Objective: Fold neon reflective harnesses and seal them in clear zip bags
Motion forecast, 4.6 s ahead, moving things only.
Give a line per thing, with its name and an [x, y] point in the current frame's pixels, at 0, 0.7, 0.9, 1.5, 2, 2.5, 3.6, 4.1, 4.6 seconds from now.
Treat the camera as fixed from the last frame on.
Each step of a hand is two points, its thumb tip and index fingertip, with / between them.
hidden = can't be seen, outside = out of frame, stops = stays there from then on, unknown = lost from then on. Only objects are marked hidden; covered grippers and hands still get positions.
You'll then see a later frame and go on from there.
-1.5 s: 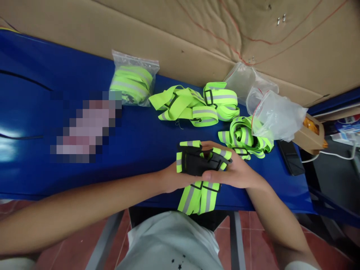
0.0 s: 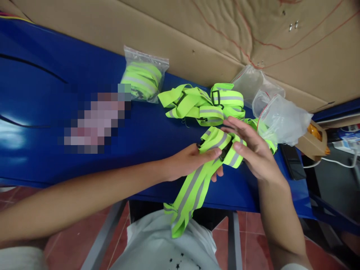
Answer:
neon reflective harness: [209, 159] [207, 158] [205, 158] [200, 158] [206, 156] [206, 153] [199, 156] [203, 154] [205, 152]
left hand: [227, 150]/[221, 167] [223, 152]/[225, 157] [223, 149]/[221, 160] [218, 146]/[219, 148] [224, 150]/[223, 147] [222, 145]/[225, 146] [219, 148]/[218, 143] [219, 158]/[218, 144] [216, 149]/[218, 144]
right hand: [233, 147]/[228, 120] [220, 153]/[218, 139] [218, 150]/[215, 136] [213, 163]/[204, 138] [218, 147]/[213, 137] [217, 146]/[222, 129] [213, 160]/[206, 139] [214, 146]/[215, 131] [216, 148]/[220, 129]

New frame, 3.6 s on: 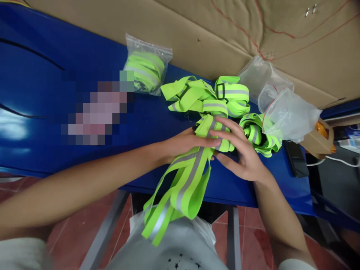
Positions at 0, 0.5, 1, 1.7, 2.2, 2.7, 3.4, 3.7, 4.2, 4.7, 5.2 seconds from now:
neon reflective harness: [202, 150] [206, 149] [209, 147] [211, 149] [213, 148] [213, 146] [212, 136] [205, 122] [203, 115] [193, 101] [212, 134]
left hand: [224, 142]/[222, 138] [223, 153]/[222, 139] [220, 144]/[222, 139] [222, 155]/[224, 132] [218, 132]/[227, 123] [222, 120]/[226, 127] [218, 123]/[214, 111] [209, 105]/[205, 95] [203, 94]/[204, 80] [189, 76]/[199, 76] [216, 123]/[212, 103]
right hand: [217, 155]/[210, 133] [218, 141]/[220, 125] [220, 143]/[226, 123] [225, 148]/[227, 128] [227, 145]/[221, 131] [226, 142]/[218, 129] [213, 140]/[219, 148] [221, 142]/[214, 132] [213, 143]/[208, 147] [203, 158]/[200, 159] [235, 134]/[226, 149]

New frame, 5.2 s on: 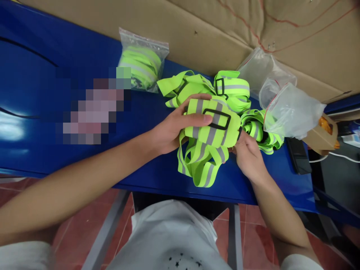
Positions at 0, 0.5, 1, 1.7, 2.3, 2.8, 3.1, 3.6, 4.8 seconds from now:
neon reflective harness: [211, 131] [213, 137] [210, 142] [214, 145] [216, 146] [223, 142] [215, 143] [238, 130] [220, 146]
left hand: [215, 120]/[211, 99] [224, 130]/[216, 108] [222, 135]/[216, 112] [225, 138]/[219, 116] [229, 137]/[226, 128] [227, 143]/[235, 138] [214, 134]/[238, 133] [228, 159]/[231, 126] [229, 161]/[233, 138]
right hand: [235, 131]/[226, 147] [253, 129]/[215, 124] [227, 132]/[214, 123] [220, 140]/[217, 131] [217, 145]/[218, 129] [217, 147]/[234, 121] [220, 148]/[223, 132] [243, 135]/[246, 120] [222, 142]/[224, 130]

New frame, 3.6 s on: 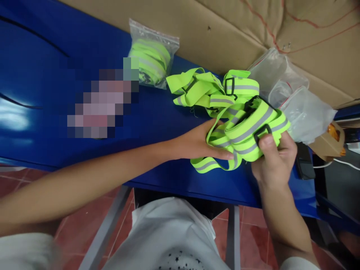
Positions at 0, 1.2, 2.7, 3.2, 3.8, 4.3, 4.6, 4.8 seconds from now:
neon reflective harness: [249, 132] [228, 147] [227, 149] [224, 141] [227, 136] [232, 149] [238, 137] [231, 137]
left hand: [237, 162]/[240, 127] [238, 163]/[242, 140] [235, 158]/[244, 147] [239, 146]/[240, 134] [235, 160]/[250, 130] [236, 173]/[260, 132] [238, 172]/[254, 122] [238, 155]/[239, 123]
right hand: [253, 137]/[257, 122] [230, 143]/[232, 131] [230, 152]/[234, 136] [243, 148]/[242, 119] [246, 138]/[237, 111] [233, 155]/[234, 130] [227, 148]/[247, 126] [224, 151]/[239, 124]

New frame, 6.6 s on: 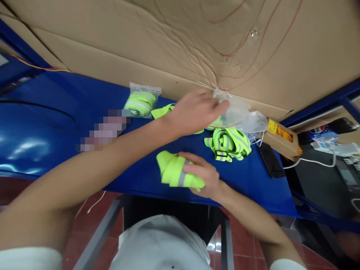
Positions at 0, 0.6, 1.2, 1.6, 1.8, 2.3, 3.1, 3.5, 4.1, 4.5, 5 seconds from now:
neon reflective harness: [180, 171] [206, 146] [208, 146] [202, 149] [200, 150] [200, 158] [197, 159] [192, 157] [189, 156] [182, 155] [173, 146]
clear zip bag: [231, 111] [160, 141] [160, 137] [160, 140] [157, 143] [162, 155] [163, 149] [164, 146] [171, 145] [170, 147] [170, 148]
left hand: [213, 113]/[222, 110] [195, 159]/[200, 131] [196, 164]/[205, 128] [192, 163]/[204, 134] [193, 163]/[202, 132] [194, 171]/[206, 143] [193, 169]/[210, 145] [188, 154]/[209, 146] [187, 150]/[201, 140] [190, 150]/[194, 147] [188, 157]/[195, 154]
right hand: [179, 182]/[179, 171] [201, 149]/[208, 134] [203, 147]/[213, 134] [199, 150]/[208, 137] [197, 152]/[204, 141] [196, 153]/[199, 143] [196, 162]/[196, 144] [194, 161]/[196, 146] [195, 165]/[192, 164] [195, 162]/[186, 157] [179, 177]/[180, 167]

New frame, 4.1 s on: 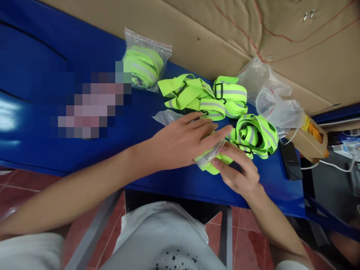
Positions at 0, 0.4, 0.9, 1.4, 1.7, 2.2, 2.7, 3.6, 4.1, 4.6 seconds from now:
neon reflective harness: [211, 152] [202, 149] [189, 135] [189, 143] [191, 141] [201, 157] [197, 166] [203, 153] [200, 167] [204, 158]
clear zip bag: [183, 131] [181, 134] [184, 135] [187, 146] [197, 149] [212, 161] [200, 159] [208, 146] [202, 161] [205, 151]
left hand: [210, 144]/[231, 134] [215, 145]/[218, 140] [209, 152]/[217, 150] [210, 163]/[217, 162] [216, 156]/[226, 152] [218, 172]/[238, 155] [224, 149]/[226, 150] [225, 127]/[226, 129] [226, 131]/[225, 141] [210, 115]/[218, 128]
right hand: [216, 163]/[214, 162] [217, 160]/[209, 154] [195, 175]/[196, 163] [197, 201]/[194, 177] [206, 187]/[202, 171] [209, 180]/[210, 156] [220, 166]/[220, 150] [239, 144]/[242, 145] [229, 155]/[225, 158] [239, 145]/[235, 149]

